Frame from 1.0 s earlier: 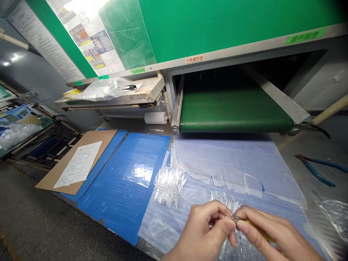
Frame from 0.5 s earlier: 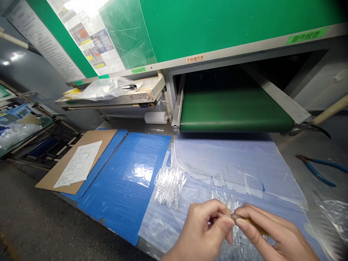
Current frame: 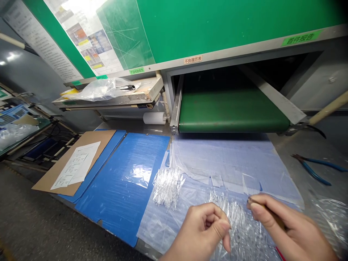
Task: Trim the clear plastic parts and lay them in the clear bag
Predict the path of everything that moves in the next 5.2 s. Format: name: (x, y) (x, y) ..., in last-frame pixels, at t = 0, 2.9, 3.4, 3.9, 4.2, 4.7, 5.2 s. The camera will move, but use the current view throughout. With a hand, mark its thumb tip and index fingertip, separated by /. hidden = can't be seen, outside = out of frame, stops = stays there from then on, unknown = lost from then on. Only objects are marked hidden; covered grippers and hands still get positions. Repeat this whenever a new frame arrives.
red and black flat sanding file: (281, 254) hidden (237, 249) (222, 232) (225, 220) (248, 218) (223, 222)
small bunch of clear plastic parts: (226, 228) (159, 211) (215, 240) (214, 231) (214, 228) (204, 218) (197, 209)
left hand: (231, 222)/(231, 232) (160, 210)/(170, 213) (213, 245)/(226, 238) (215, 238)/(223, 255) (213, 233)/(220, 246) (204, 217)/(209, 229) (206, 204)/(201, 209)

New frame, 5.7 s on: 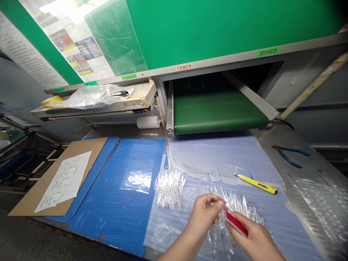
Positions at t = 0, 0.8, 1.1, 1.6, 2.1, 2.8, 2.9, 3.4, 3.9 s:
red and black flat sanding file: (237, 223) (244, 204) (242, 202) (239, 203) (239, 208) (241, 216) (244, 217) (242, 203) (240, 206)
small bunch of clear plastic parts: (217, 207) (217, 207) (216, 208) (217, 219) (221, 223) (214, 199) (214, 195) (222, 210) (219, 218)
left hand: (224, 202)/(223, 205) (224, 207)/(224, 211) (221, 203)/(223, 207) (223, 217)/(225, 229) (221, 217)/(222, 230) (225, 197)/(223, 199) (224, 194)/(220, 197) (230, 208)/(232, 219) (227, 215)/(226, 228)
right hand: (228, 221)/(234, 231) (232, 202)/(235, 210) (236, 202)/(238, 211) (229, 202)/(239, 216) (231, 204)/(243, 218) (233, 216)/(236, 218) (236, 216)/(238, 219) (236, 196)/(242, 212) (236, 200)/(241, 214)

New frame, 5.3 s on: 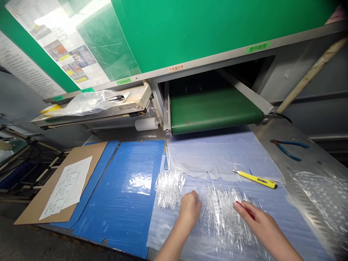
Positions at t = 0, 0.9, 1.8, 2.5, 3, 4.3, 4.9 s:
red and black flat sanding file: (245, 210) (236, 200) (256, 193) (249, 187) (232, 192) (243, 194) (250, 198)
small bunch of clear plastic parts: (197, 201) (212, 216) (209, 213) (209, 210) (215, 207) (207, 213) (218, 209)
left hand: (199, 204)/(201, 202) (226, 216)/(231, 227) (214, 203)/(216, 214) (222, 207)/(222, 210) (229, 206)/(230, 216) (219, 208)/(214, 210) (238, 210)/(236, 220)
right hand: (234, 206)/(241, 218) (232, 192)/(240, 208) (242, 189)/(253, 195) (234, 184)/(247, 193) (233, 188)/(236, 193) (235, 196)/(242, 203) (240, 187)/(240, 197)

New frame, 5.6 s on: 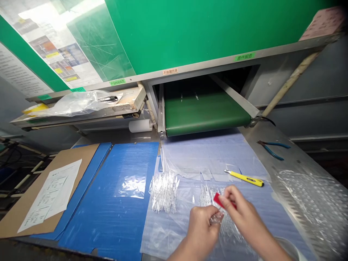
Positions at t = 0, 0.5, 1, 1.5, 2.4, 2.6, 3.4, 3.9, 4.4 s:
red and black flat sanding file: (223, 202) (228, 188) (233, 181) (244, 192) (221, 200) (220, 200) (237, 200) (244, 206) (232, 208)
small bunch of clear plastic parts: (216, 217) (205, 225) (201, 214) (202, 212) (214, 221) (215, 220) (200, 225) (209, 211) (208, 219)
left hand: (219, 216)/(212, 229) (205, 200)/(205, 206) (212, 205)/(208, 204) (211, 201)/(214, 207) (214, 212)/(216, 226) (215, 215)/(219, 229) (207, 205)/(203, 208) (219, 206)/(226, 216) (222, 214)/(225, 226)
right hand: (223, 196)/(230, 204) (221, 188)/(226, 192) (221, 181)/(228, 188) (227, 188)/(232, 199) (224, 193)/(230, 199) (221, 195)/(226, 201) (234, 200)/(240, 210) (228, 198)/(232, 213) (221, 198)/(222, 209)

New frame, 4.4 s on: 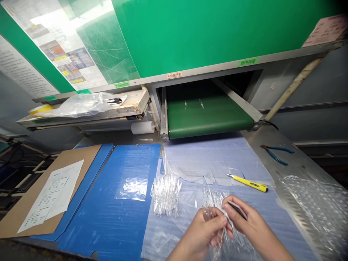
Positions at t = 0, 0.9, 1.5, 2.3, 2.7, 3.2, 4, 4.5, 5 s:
red and black flat sanding file: (237, 211) (225, 208) (235, 190) (232, 205) (233, 204) (227, 210) (272, 210) (239, 202) (225, 204)
small bunch of clear plastic parts: (213, 221) (220, 229) (204, 226) (207, 211) (209, 220) (211, 228) (199, 214) (209, 216) (212, 224)
left hand: (227, 216)/(230, 229) (221, 224)/(221, 235) (209, 205)/(212, 210) (223, 208)/(222, 219) (219, 215)/(211, 229) (218, 216)/(213, 230) (213, 208)/(206, 212) (230, 219)/(224, 226) (223, 218)/(216, 230)
right hand: (226, 200)/(227, 212) (226, 201)/(231, 209) (227, 190)/(232, 196) (227, 192)/(222, 200) (225, 197)/(231, 203) (223, 203)/(231, 210) (254, 208)/(260, 216) (232, 194)/(231, 200) (226, 197)/(230, 201)

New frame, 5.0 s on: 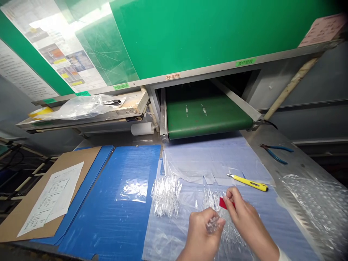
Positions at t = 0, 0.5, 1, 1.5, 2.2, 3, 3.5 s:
red and black flat sanding file: (226, 204) (252, 195) (228, 187) (229, 199) (226, 196) (234, 192) (234, 191)
small bunch of clear plastic parts: (213, 225) (205, 213) (205, 233) (211, 213) (206, 221) (201, 221) (208, 243)
left hand: (224, 219)/(218, 231) (217, 209)/(215, 221) (213, 217)/(208, 215) (224, 208)/(227, 216) (217, 217)/(218, 229) (207, 206)/(211, 212) (218, 238)/(215, 232)
right hand: (227, 198)/(231, 202) (241, 192)/(243, 193) (221, 188)/(225, 194) (221, 192)/(223, 201) (222, 196)/(227, 205) (224, 191)/(232, 197) (226, 192)/(231, 198)

